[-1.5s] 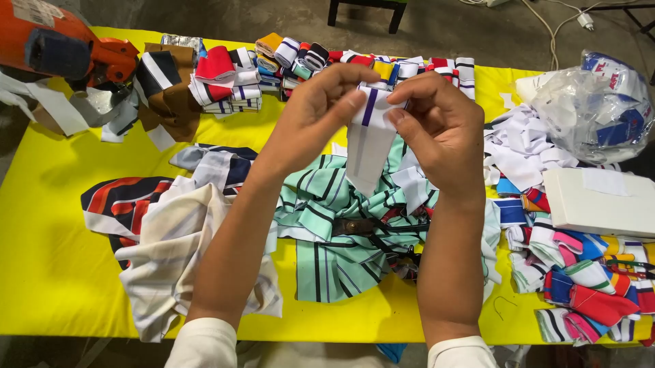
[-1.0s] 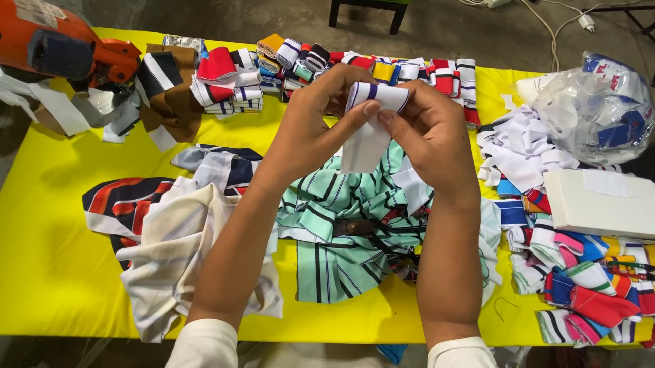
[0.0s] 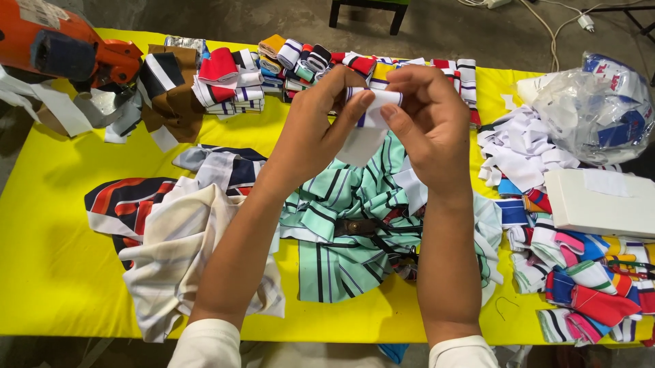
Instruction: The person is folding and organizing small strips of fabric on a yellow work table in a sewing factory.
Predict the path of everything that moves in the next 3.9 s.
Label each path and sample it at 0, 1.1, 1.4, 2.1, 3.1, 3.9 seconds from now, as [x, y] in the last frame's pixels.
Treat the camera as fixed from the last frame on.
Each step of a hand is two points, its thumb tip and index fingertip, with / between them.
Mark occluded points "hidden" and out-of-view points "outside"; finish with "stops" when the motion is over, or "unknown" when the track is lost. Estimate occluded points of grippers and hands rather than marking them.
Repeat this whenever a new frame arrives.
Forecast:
white fabric strip with purple stripe: [370, 116] [307, 90] [297, 85] [376, 124] [380, 132] [371, 105]
left hand: [368, 94]/[362, 102] [293, 45]/[282, 37] [271, 40]/[261, 22] [379, 105]/[381, 89] [359, 125]/[382, 104] [369, 90]/[365, 86]
right hand: [385, 105]/[391, 81] [314, 155]/[305, 143] [330, 160]/[325, 156] [385, 106]/[385, 87] [418, 108]/[405, 102] [374, 111]/[371, 104]

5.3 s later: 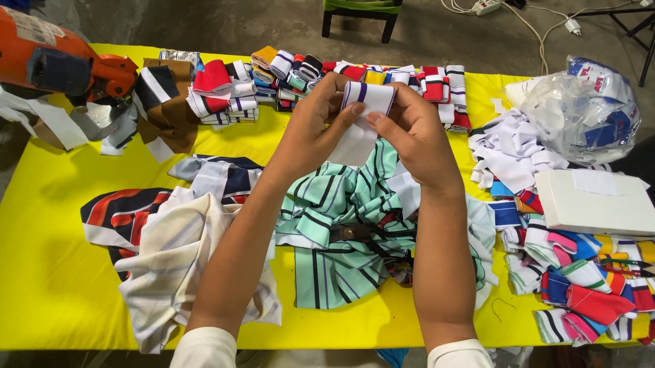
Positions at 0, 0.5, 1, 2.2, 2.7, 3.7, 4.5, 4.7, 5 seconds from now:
white fabric strip with purple stripe: [364, 112] [367, 115] [362, 131] [368, 110] [365, 109] [354, 102] [363, 107] [364, 110] [355, 113]
left hand: [360, 109]/[360, 92] [359, 118]/[366, 97] [339, 118]/[366, 111] [356, 111]/[358, 94] [359, 116]/[363, 92] [350, 100]/[350, 95] [348, 106]/[353, 97] [345, 108]/[352, 99] [331, 117]/[347, 99]
right hand: [365, 115]/[360, 94] [377, 114]/[371, 93] [382, 120]/[372, 107] [368, 118]/[367, 103] [366, 117]/[364, 99] [370, 106]/[376, 66] [367, 108]/[371, 95] [368, 112]/[370, 96] [395, 119]/[371, 89]

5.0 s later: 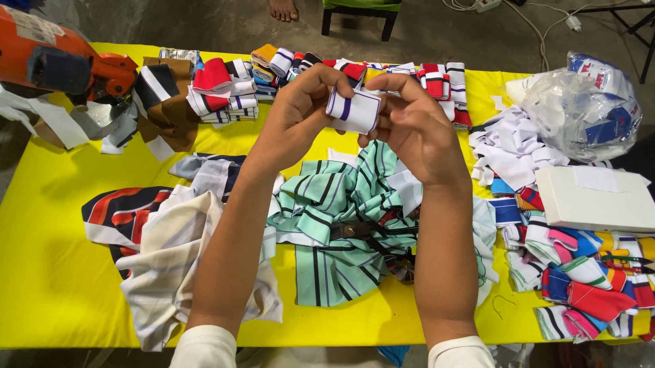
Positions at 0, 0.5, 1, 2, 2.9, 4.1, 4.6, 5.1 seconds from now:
white fabric strip with purple stripe: [354, 110] [367, 108] [360, 98] [351, 97] [376, 92] [470, 109] [469, 111] [462, 109]
left hand: [330, 115]/[347, 96] [345, 94]/[362, 75] [349, 107]/[357, 87] [352, 97]/[345, 94] [355, 94]/[355, 91] [359, 144]/[351, 148] [359, 143]/[352, 146] [354, 138]/[351, 143]
right hand: [394, 116]/[370, 86] [371, 110]/[379, 99] [356, 115]/[357, 101] [358, 104]/[355, 101] [387, 86]/[382, 84] [480, 106]/[465, 111] [470, 107]/[461, 108] [466, 104]/[471, 96]

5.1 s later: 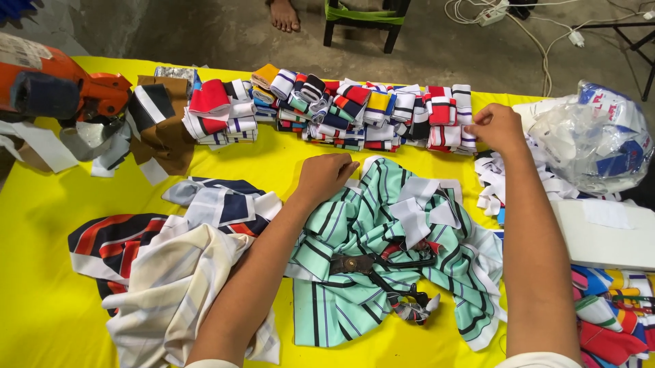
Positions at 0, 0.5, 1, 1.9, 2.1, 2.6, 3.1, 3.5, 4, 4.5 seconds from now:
white fabric strip with purple stripe: [468, 137] [466, 141] [484, 184] stops
black and white fabric strip: [422, 206] [422, 206] [422, 206] [447, 196] [436, 199] [363, 193] [351, 176] [369, 155] [381, 151] [356, 166]
left hand: [355, 163]/[352, 168] [354, 165]/[350, 169] [351, 174]/[350, 170] [348, 207]/[345, 166] [414, 239]/[423, 161] [348, 192]/[346, 196] [292, 173]/[289, 178] [262, 171]/[264, 163] [254, 154]/[251, 149] [197, 179]/[199, 173]
right hand: [471, 129]/[475, 120] [467, 141]/[465, 132] [404, 143]/[401, 131] [429, 131]/[436, 138] [465, 125]/[452, 113] [410, 189]/[411, 190] [450, 167]/[433, 165] [493, 134]/[495, 125] [547, 118]/[565, 128] [513, 129]/[527, 133]

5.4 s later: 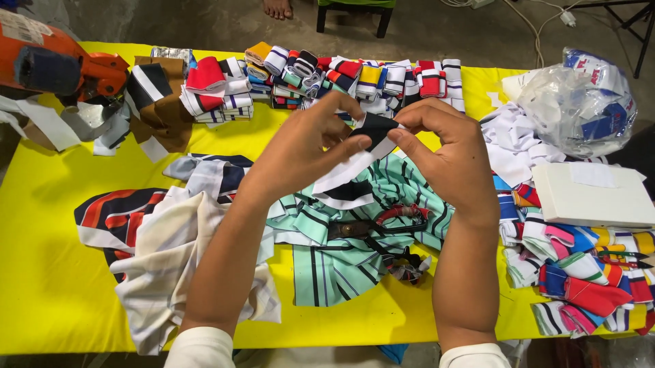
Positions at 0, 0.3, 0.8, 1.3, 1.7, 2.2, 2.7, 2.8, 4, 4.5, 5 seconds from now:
left hand: [369, 142]/[357, 117] [369, 148]/[376, 130] [363, 139]/[372, 134] [357, 141]/[366, 132] [360, 136]/[368, 137] [354, 136]/[360, 133] [354, 132]/[363, 127] [354, 133]/[363, 127] [357, 137]/[364, 116] [347, 141]/[359, 116] [346, 140]/[359, 116]
right hand: [389, 132]/[393, 133] [392, 138]/[376, 144] [385, 141]/[374, 135] [378, 143]/[365, 136] [376, 143]/[363, 137] [376, 140]/[364, 137] [376, 139]/[361, 138] [375, 139]/[361, 139] [363, 145]/[357, 129] [365, 146]/[361, 128] [366, 141]/[362, 129]

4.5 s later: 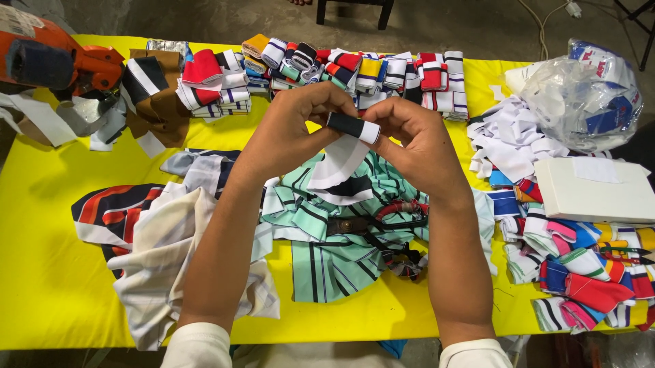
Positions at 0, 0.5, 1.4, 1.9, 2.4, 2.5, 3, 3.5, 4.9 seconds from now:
black and white fabric strip: [345, 156] [345, 157] [347, 148] [347, 148] [349, 147] [350, 146] [349, 142] [349, 140] [350, 147]
left hand: [346, 133]/[358, 107] [345, 132]/[358, 107] [346, 111]/[351, 107] [350, 117]/[356, 102] [349, 121]/[354, 106] [345, 121]/[351, 108] [344, 114]/[346, 105] [351, 119]/[357, 99] [360, 122]/[364, 108]
right hand: [364, 138]/[360, 120] [365, 133]/[361, 121] [358, 113]/[351, 114] [359, 114]/[353, 110] [364, 115]/[356, 104] [364, 114]/[357, 101] [363, 112]/[359, 103] [364, 112]/[360, 99] [375, 117]/[378, 96]

